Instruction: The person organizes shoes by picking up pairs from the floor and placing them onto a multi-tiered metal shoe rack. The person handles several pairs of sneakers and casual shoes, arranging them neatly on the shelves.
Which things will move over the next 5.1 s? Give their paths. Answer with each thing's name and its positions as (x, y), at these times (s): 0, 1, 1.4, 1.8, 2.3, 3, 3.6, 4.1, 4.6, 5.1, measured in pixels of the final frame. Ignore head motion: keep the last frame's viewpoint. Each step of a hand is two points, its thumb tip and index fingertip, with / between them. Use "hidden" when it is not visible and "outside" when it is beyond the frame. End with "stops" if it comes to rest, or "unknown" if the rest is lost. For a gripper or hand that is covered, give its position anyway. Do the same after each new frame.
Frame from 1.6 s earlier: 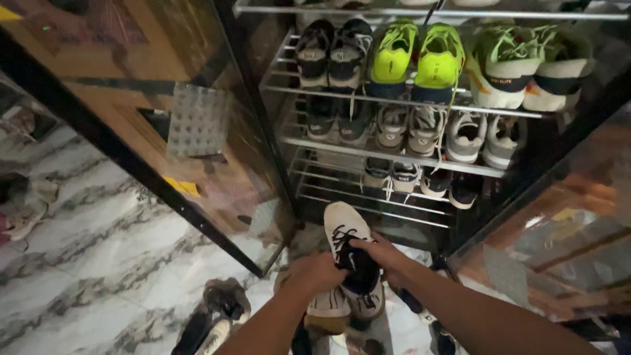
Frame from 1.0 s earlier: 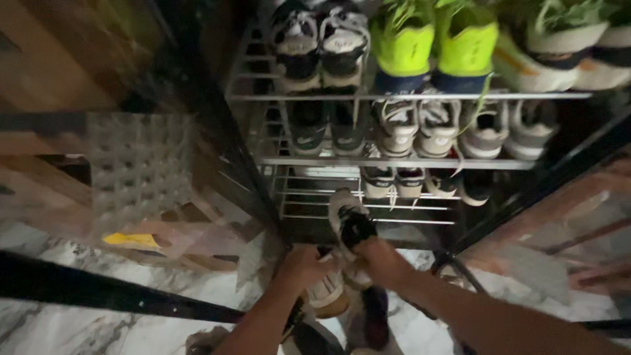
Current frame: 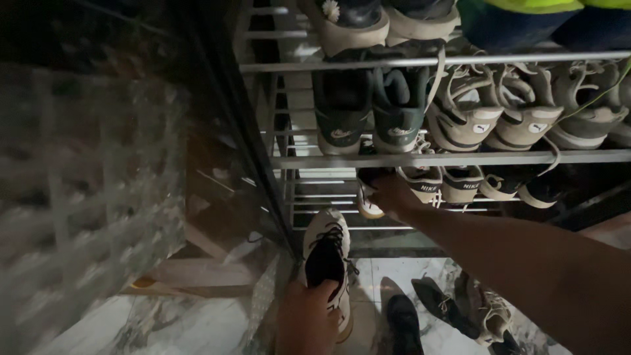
white sneaker with black laces and gum sole: (326, 268) (347, 298) outside outside outside outside outside outside (328, 345) (305, 233)
left hand: (338, 314)/(336, 281) outside/(359, 334) outside outside outside outside outside outside outside (323, 275)/(316, 250)
right hand: (368, 199)/(369, 184) (355, 293)/(360, 268) outside/(393, 309) outside/(485, 332) outside outside outside outside outside (349, 246)/(338, 221)

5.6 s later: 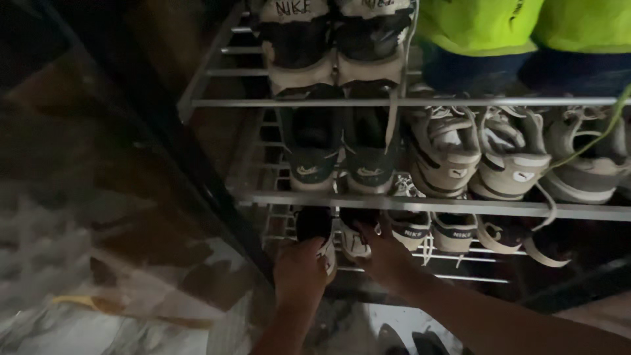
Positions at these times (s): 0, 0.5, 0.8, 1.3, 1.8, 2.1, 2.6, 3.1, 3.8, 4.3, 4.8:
white sneaker with black laces and gum sole: (357, 233) (354, 227) (361, 218) (367, 222) stops
white sneaker with black laces and gum sole: (314, 237) (320, 227) (327, 218) (331, 219) (327, 225) stops
white Nike sneaker with black heel tab: (453, 231) (453, 231) (453, 231) (453, 231) (453, 231) (453, 231) (453, 231) (453, 231) (456, 225) (462, 227) (469, 229)
left hand: (326, 258)/(320, 242) (329, 233)/(329, 218) (332, 232)/(332, 208) (340, 243)/(352, 225) (375, 266)/(372, 259) (387, 257)/(384, 255) (436, 244)/(424, 245) (431, 230)/(429, 231) (467, 198)/(457, 190) (449, 208)/(451, 197) (375, 250)/(366, 246)
right hand: (359, 261)/(355, 219) (359, 229)/(360, 219) (364, 223)/(365, 201) (405, 270)/(406, 238) (456, 273)/(456, 275) (461, 262)/(461, 266) (476, 249)/(468, 250) (494, 230)/(490, 228) (471, 217)/(471, 209) (461, 223)/(457, 213) (428, 252)/(425, 241)

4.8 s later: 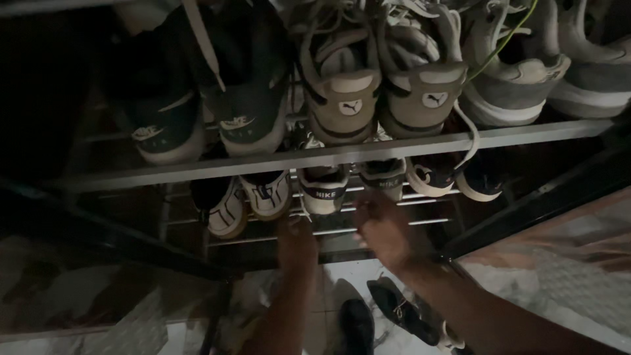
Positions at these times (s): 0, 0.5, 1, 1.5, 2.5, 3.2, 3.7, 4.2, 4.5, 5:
white sneaker with black laces and gum sole: (267, 194) (267, 194) (267, 194) (267, 194) (267, 194) (267, 194) (271, 191) (287, 192) stops
white sneaker with black laces and gum sole: (220, 205) (220, 205) (220, 205) (220, 205) (220, 205) (220, 205) (224, 199) (231, 211) (251, 197) (251, 197)
white Nike sneaker with black heel tab: (322, 188) (322, 188) (322, 188) (325, 186) (321, 185) (335, 185) stops
left hand: (304, 218)/(296, 215) (320, 214)/(324, 218) (305, 206)/(311, 208) (314, 174)/(314, 172) (335, 199)/(330, 183) (230, 230)/(188, 206) (228, 194)/(224, 183) (261, 220)/(224, 196) (409, 245)/(405, 219) (443, 179)/(438, 154)
right hand: (357, 212)/(355, 199) (355, 205)/(347, 209) (363, 191)/(361, 185) (359, 176)/(358, 168) (366, 196)/(367, 181) (303, 246)/(298, 199) (277, 193)/(278, 177) (301, 215)/(306, 184) (487, 203)/(499, 173) (480, 175)/(477, 159)

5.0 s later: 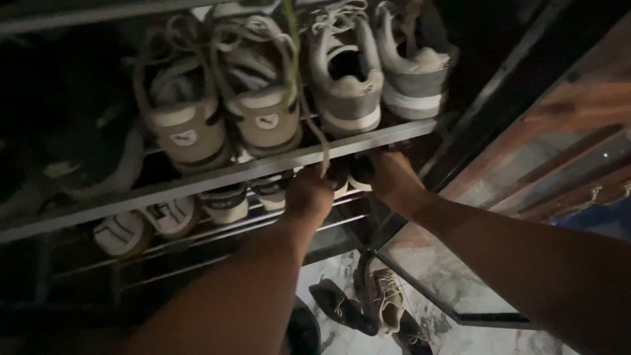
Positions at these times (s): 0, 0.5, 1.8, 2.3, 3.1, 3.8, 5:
left hand: (337, 179)/(330, 156) (330, 172)/(326, 161) (149, 230)/(144, 231) outside/(202, 335) outside outside outside
right hand: (364, 169)/(360, 155) (357, 168)/(360, 157) (277, 246)/(285, 253) (289, 346)/(293, 340) outside outside unknown

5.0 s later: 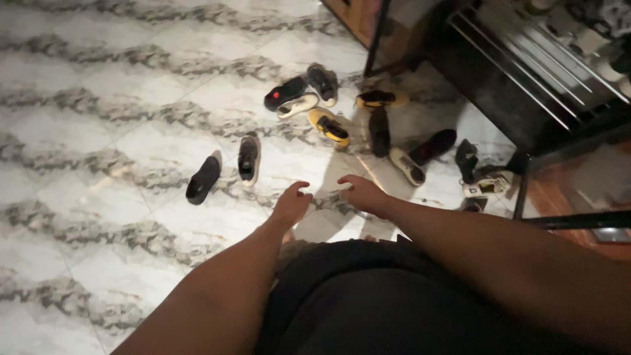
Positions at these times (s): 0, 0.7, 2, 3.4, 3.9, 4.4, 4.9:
left hand: (311, 197)/(308, 186) (253, 205)/(252, 195) (244, 310)/(248, 294) (255, 245)/(259, 233) (277, 231)/(280, 220) (310, 186)/(314, 178) (319, 134)/(323, 128)
right hand: (342, 196)/(340, 184) (292, 203)/(294, 195) (309, 338)/(313, 323) (303, 264)/(308, 254) (327, 237)/(331, 229) (354, 207)/(356, 200) (364, 150)/(367, 147)

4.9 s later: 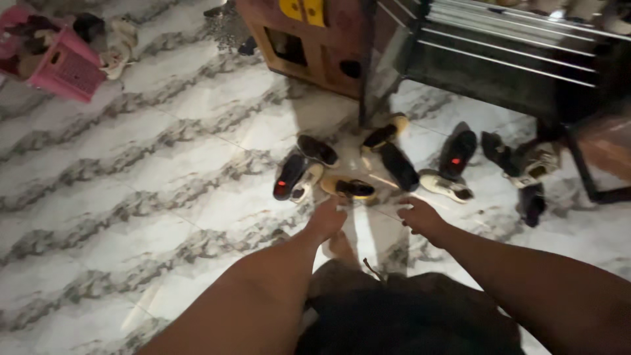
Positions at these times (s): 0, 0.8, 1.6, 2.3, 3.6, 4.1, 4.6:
cream low-top sneaker: (307, 182) (307, 182) (307, 182) (307, 182) (307, 182) (259, 167) (279, 211)
cream low-top sneaker: (446, 185) (446, 185) (446, 185) (446, 185) (446, 185) (446, 170) (421, 194)
left hand: (343, 213)/(344, 203) (318, 152)/(318, 146) (331, 160)/(333, 155) (324, 154)/(326, 150) (301, 177)/(297, 175) (270, 179)/(259, 173) (294, 215)/(285, 217)
right hand: (399, 213)/(398, 204) (373, 153)/(372, 150) (357, 158)/(359, 156) (352, 152)/(351, 150) (394, 165)/(396, 166) (432, 170)/(438, 160) (413, 168)/(415, 161)

